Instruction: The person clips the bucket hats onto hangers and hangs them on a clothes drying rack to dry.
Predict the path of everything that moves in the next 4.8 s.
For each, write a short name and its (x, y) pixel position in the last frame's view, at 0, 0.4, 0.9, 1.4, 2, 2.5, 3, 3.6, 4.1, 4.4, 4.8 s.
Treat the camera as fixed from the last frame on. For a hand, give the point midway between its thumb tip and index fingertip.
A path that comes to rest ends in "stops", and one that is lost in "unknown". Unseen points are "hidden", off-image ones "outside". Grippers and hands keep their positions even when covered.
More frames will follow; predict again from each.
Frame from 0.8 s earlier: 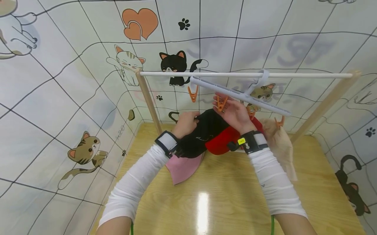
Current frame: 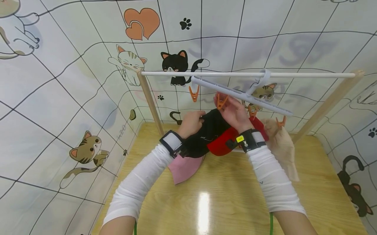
black bucket hat: (204, 133) (206, 133) (208, 133) (209, 132) (210, 131) (211, 133) (212, 133) (213, 121) stops
left hand: (207, 118) (209, 118) (212, 116) (212, 114) (213, 113) (214, 120) (212, 127) (191, 146) (175, 157) (171, 158) (168, 156)
right hand: (229, 93) (229, 94) (226, 94) (225, 95) (226, 95) (233, 99) (233, 112) (230, 129) (231, 141) (231, 147) (229, 157)

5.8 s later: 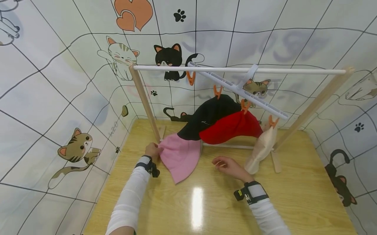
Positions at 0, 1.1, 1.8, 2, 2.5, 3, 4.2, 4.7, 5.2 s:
pink bucket hat: (180, 157) (178, 145) (174, 147) (172, 148) (166, 142) (170, 134) (169, 130) (166, 130) (169, 133)
left hand: (163, 148) (160, 132) (165, 129) (165, 128) (162, 122) (163, 117) (165, 114) stops
right hand: (216, 166) (218, 163) (213, 153) (210, 147) (206, 135) (202, 116) (196, 82) (193, 77) (189, 80)

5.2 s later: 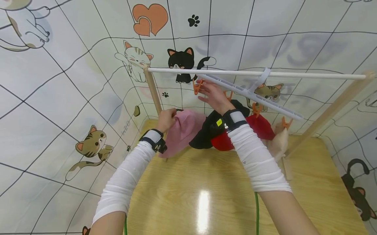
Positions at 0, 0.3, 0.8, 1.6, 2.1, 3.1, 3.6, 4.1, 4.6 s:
pink bucket hat: (181, 131) (182, 133) (183, 133) (186, 129) (188, 127) (191, 128) (193, 130) (196, 129) (197, 128)
left hand: (177, 117) (177, 118) (179, 118) (183, 112) (185, 109) (192, 107) (195, 112) (196, 112) unknown
right hand: (201, 82) (200, 83) (198, 83) (197, 85) (197, 88) (199, 91) (206, 96) (210, 116) unknown

